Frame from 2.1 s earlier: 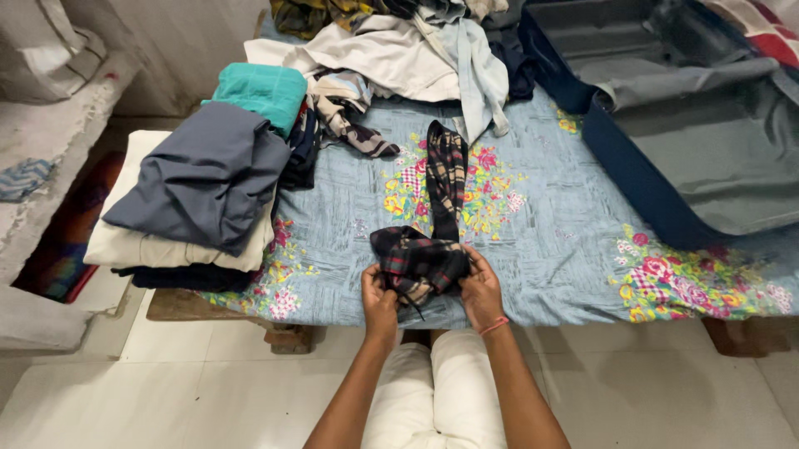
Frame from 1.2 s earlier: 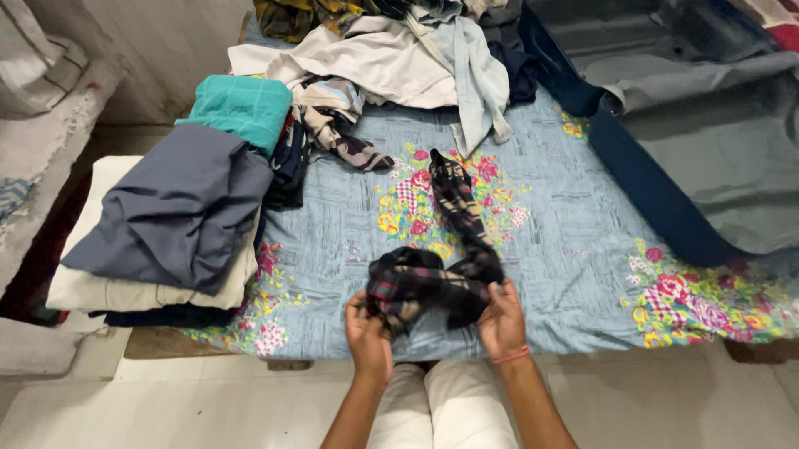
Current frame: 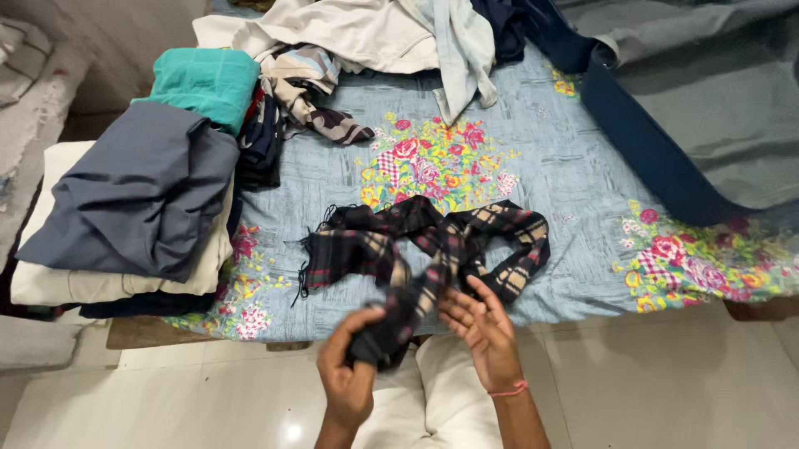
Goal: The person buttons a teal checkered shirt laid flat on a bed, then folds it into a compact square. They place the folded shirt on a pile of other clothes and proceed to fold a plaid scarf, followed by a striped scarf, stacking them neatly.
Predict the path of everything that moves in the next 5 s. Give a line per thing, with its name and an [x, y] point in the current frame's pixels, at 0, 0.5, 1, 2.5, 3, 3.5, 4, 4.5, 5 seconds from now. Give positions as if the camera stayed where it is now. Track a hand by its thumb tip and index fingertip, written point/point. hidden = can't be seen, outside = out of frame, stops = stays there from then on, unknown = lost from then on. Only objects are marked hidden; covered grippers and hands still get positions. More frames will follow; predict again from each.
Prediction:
black plaid scarf: [431, 259] [426, 273] [434, 285] [410, 73] [384, 209] [403, 217] [448, 210] [476, 205] [505, 222]
left hand: [371, 354]/[381, 316] [355, 354]/[357, 304] [410, 332]/[407, 322] outside [340, 276]/[330, 255] [379, 325]/[374, 298] [557, 316]/[544, 293] [563, 327]/[575, 308] [483, 205]/[511, 189]
right hand: [478, 304]/[467, 280] [459, 313]/[445, 272] [443, 333]/[441, 301] outside [454, 278]/[452, 246] [470, 292]/[472, 284] [547, 203]/[556, 175] [604, 232]/[603, 218] [528, 271]/[525, 247]

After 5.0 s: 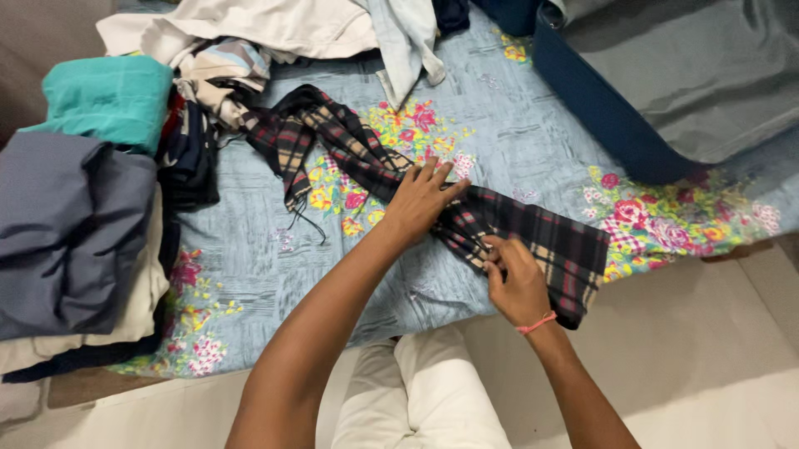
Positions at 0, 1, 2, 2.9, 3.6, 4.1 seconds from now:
black plaid scarf: [464, 215] [437, 230] [446, 200] [387, 244] [379, 263] [447, 193]
left hand: [441, 198]/[468, 177] [391, 230]/[395, 216] [298, 181]/[290, 170] [248, 263]/[238, 242] [294, 294]/[302, 275] [236, 239]/[222, 223]
right hand: [493, 265]/[487, 241] [550, 279]/[575, 260] [675, 165]/[703, 178] [540, 202]/[541, 189] [466, 256]/[472, 230] [683, 139]/[710, 120]

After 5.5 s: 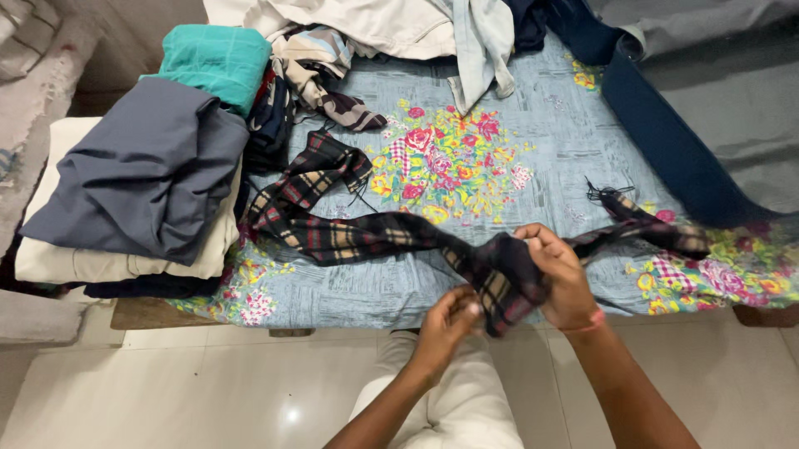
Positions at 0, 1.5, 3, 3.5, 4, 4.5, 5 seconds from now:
black plaid scarf: [481, 264] [443, 342] hidden hidden outside [423, 71] outside
left hand: [476, 307]/[477, 290] [396, 373]/[412, 333] unknown
right hand: [534, 242]/[518, 238] [483, 353]/[491, 313] unknown

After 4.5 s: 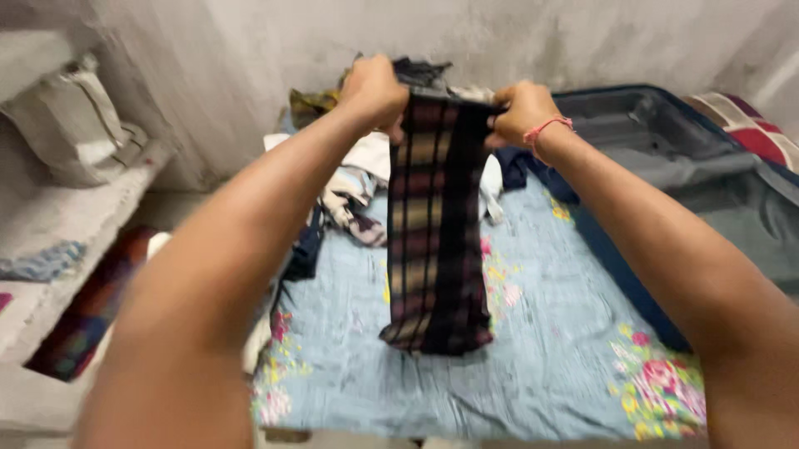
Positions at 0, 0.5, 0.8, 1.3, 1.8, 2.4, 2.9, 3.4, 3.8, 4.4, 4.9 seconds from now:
black plaid scarf: [437, 222] [450, 99] [427, 249] [435, 304] [432, 313] [436, 294] [431, 293] [429, 284] [427, 315] [423, 333] [433, 308]
left hand: [394, 96]/[393, 102] [347, 107]/[355, 102] [361, 361]/[374, 350] outside/[377, 448] outside [393, 352]/[387, 332] [387, 374]/[370, 347] [380, 395]/[391, 371] outside/[380, 441] outside/[385, 448] [401, 309]/[395, 290]
right hand: [491, 124]/[491, 107] [560, 124]/[547, 114] [482, 369]/[469, 358] outside outside [483, 368]/[492, 351] [476, 402]/[489, 381] [463, 402]/[458, 384] [473, 448]/[465, 435] outside/[476, 448] [469, 317]/[487, 297]

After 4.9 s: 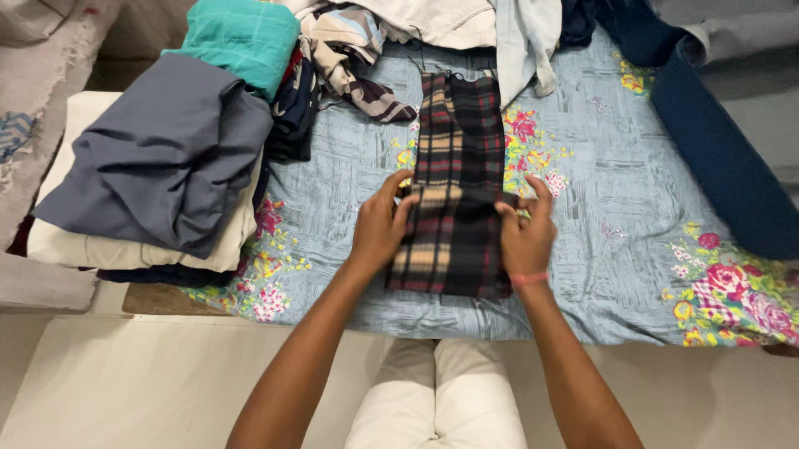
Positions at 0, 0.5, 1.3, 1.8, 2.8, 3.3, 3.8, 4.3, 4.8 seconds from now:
black plaid scarf: [456, 200] [457, 188] [456, 194] [451, 267] [449, 206] [444, 210] [441, 227] [451, 252] [445, 233]
left hand: [414, 202]/[407, 176] [410, 233]/[393, 202] [414, 288]/[421, 270] [412, 366]/[410, 351] [451, 255]/[440, 208] [444, 284]/[439, 242] [412, 295]/[432, 270] [414, 247]/[389, 204] [413, 229]/[396, 188]
right hand: [501, 210]/[528, 185] [504, 209]/[518, 191] [487, 295]/[487, 283] [502, 361]/[510, 353] [466, 246]/[471, 208] [458, 281]/[462, 244] [474, 306]/[470, 272] [491, 251]/[521, 216] [474, 208]/[504, 173]

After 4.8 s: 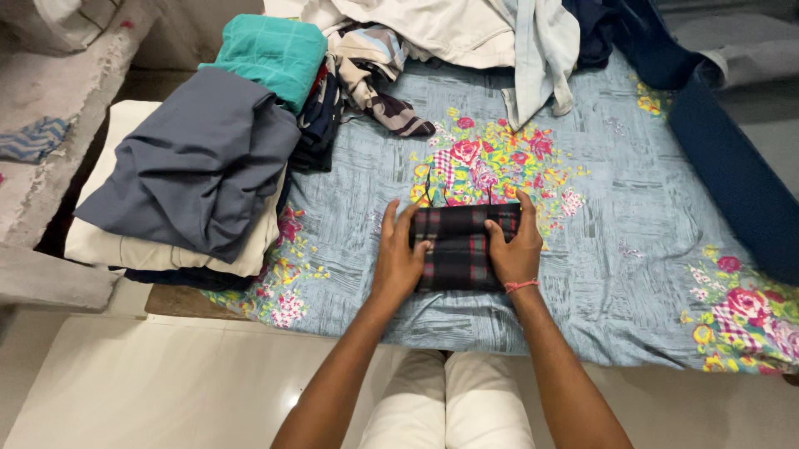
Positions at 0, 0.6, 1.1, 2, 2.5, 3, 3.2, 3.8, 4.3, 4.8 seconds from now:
black plaid scarf: [459, 247] [455, 245] [463, 250] [455, 251] [449, 250] [444, 241] [444, 199] outside [276, 56] [276, 52]
left hand: [429, 242]/[413, 202] [454, 261]/[440, 220] [451, 259]/[438, 220] [414, 251]/[416, 242] [402, 248]/[401, 235] [391, 238]/[395, 222] [372, 224]/[366, 202] [358, 216]/[342, 192] [355, 218]/[343, 203] [354, 218]/[340, 199]
right hand: [487, 223]/[516, 191] [455, 250]/[464, 215] [507, 257]/[507, 249] [458, 298]/[452, 264] [471, 275]/[467, 258] [450, 275]/[432, 248] [460, 195]/[461, 178] outside [323, 71]/[299, 54] [402, 149]/[386, 131]

